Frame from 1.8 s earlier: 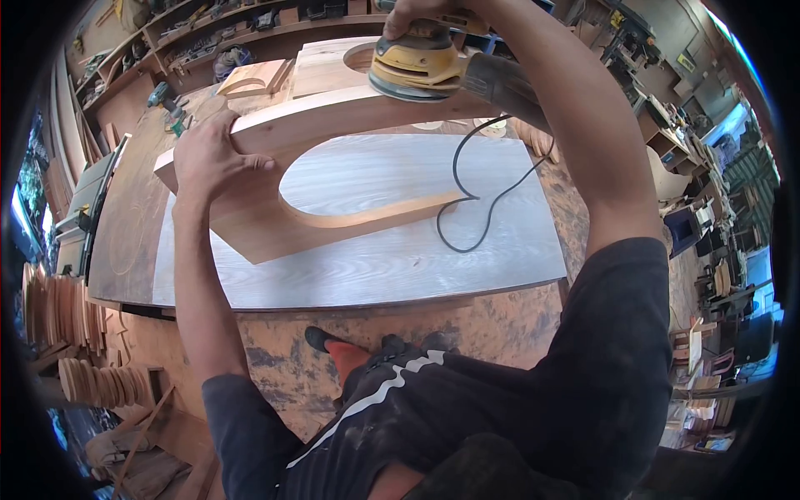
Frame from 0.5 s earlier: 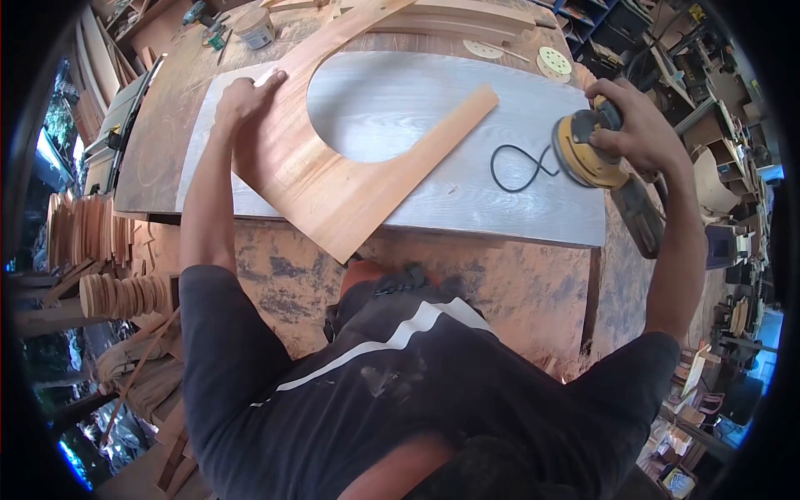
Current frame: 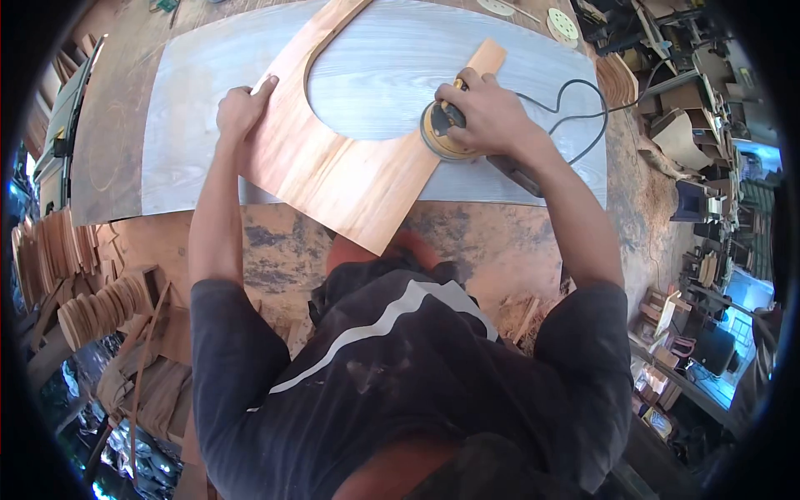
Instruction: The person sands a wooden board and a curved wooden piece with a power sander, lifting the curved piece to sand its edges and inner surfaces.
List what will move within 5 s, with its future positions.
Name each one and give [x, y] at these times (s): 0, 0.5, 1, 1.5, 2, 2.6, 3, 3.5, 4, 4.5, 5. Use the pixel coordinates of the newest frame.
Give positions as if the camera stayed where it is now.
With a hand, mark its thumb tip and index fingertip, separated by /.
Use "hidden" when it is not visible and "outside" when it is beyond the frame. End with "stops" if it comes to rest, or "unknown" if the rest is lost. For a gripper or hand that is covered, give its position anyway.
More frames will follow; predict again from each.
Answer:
yellow and black orbital sander: [455, 129] [418, 151] [378, 155] [311, 155] [411, 102] [466, 136] [451, 140] [434, 140] [437, 135] [447, 141] [445, 146]
U-shaped curved wooden piece: [322, 150] [320, 143] [301, 136] [261, 124] [278, 118] [276, 125] [285, 90] [279, 85] stops
left hand: [277, 79]/[253, 100] [382, 232]/[316, 208] [346, 230]/[280, 196] [302, 235]/[256, 190] [387, 175]/[360, 123] [371, 197]/[371, 151] [356, 176]/[356, 131] [357, 175]/[349, 130] stops
right hand: [458, 124]/[444, 95] [414, 137]/[404, 115] [369, 148]/[355, 117] [300, 146]/[291, 115] [402, 85]/[402, 55] [458, 134]/[453, 103] [445, 129]/[444, 98] [430, 124]/[431, 94] [431, 118]/[432, 91] [442, 125]/[442, 97] [440, 135]/[441, 107]

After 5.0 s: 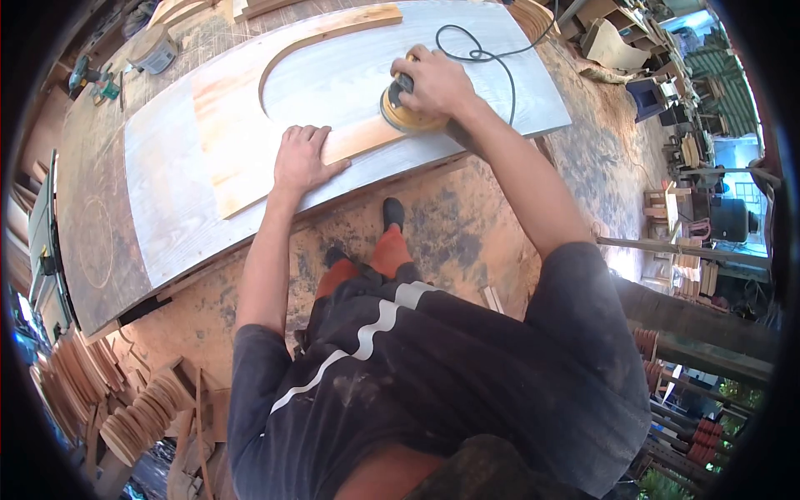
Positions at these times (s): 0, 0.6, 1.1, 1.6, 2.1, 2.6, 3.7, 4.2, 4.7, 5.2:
yellow and black orbital sander: [414, 104] [458, 93] [445, 95] [357, 111] [313, 127] [330, 119] [303, 128] [293, 133] [375, 106] [343, 106]
left hand: [345, 162]/[325, 128] [345, 161]/[326, 128] [344, 161]/[326, 128] [346, 161]/[303, 106] [338, 149]/[307, 104] [347, 130]/[318, 102] [319, 135]/[287, 116] [309, 142]/[284, 127] [388, 132]/[344, 96] [228, 158]/[199, 158]
right hand: [406, 95]/[397, 74] [453, 79]/[448, 58] [439, 81]/[433, 61] [343, 100]/[332, 78] [292, 125]/[279, 105] [305, 117]/[296, 95] [276, 131]/[263, 106] [269, 140]/[256, 115] [368, 108]/[350, 76] [336, 100]/[323, 71]

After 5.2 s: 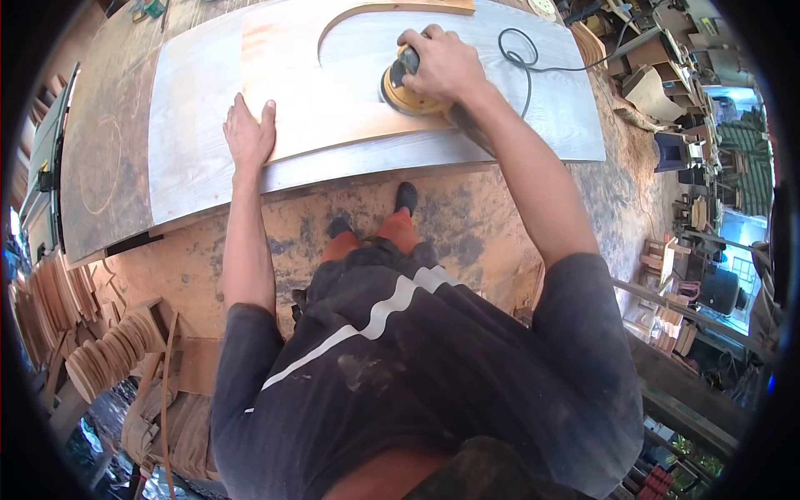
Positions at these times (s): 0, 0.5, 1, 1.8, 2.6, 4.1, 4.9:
yellow and black orbital sander: [416, 85] [414, 93] [411, 97] [319, 99] [313, 109] [342, 89] [257, 118]
left hand: [273, 104]/[239, 96] [272, 103]/[240, 96] [273, 104]/[241, 96] [262, 106]/[238, 96] [251, 110]/[237, 98] [254, 111]/[237, 97] [318, 182]/[272, 156]
right hand: [411, 77]/[405, 44] [410, 89]/[403, 55] [407, 94]/[403, 59] [307, 94]/[294, 63] [301, 107]/[288, 77] [331, 76]/[328, 46] [244, 116]/[228, 96]

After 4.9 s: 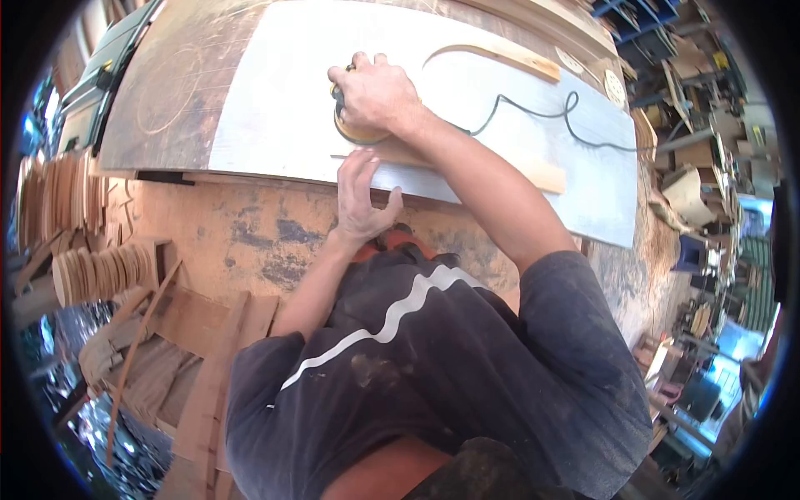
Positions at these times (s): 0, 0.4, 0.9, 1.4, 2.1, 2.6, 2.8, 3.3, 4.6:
yellow and black orbital sander: [362, 112] [342, 114] [342, 125] [355, 124] [377, 110] [439, 133] [486, 141] [531, 151] [441, 107]
left hand: [397, 191]/[371, 153] [350, 122]/[326, 101] [354, 124]/[329, 104] [369, 130]/[339, 108] [393, 122]/[360, 98] [443, 146]/[419, 113] [490, 157]/[467, 116] [531, 179]/[518, 126] [455, 125]/[418, 79]
right hand: [352, 106]/[342, 80] [327, 110]/[307, 80] [329, 127]/[304, 100] [343, 130]/[319, 100] [367, 112]/[351, 77] [432, 133]/[426, 96] [472, 139]/[472, 102] [526, 158]/[524, 118] [440, 110]/[416, 73]

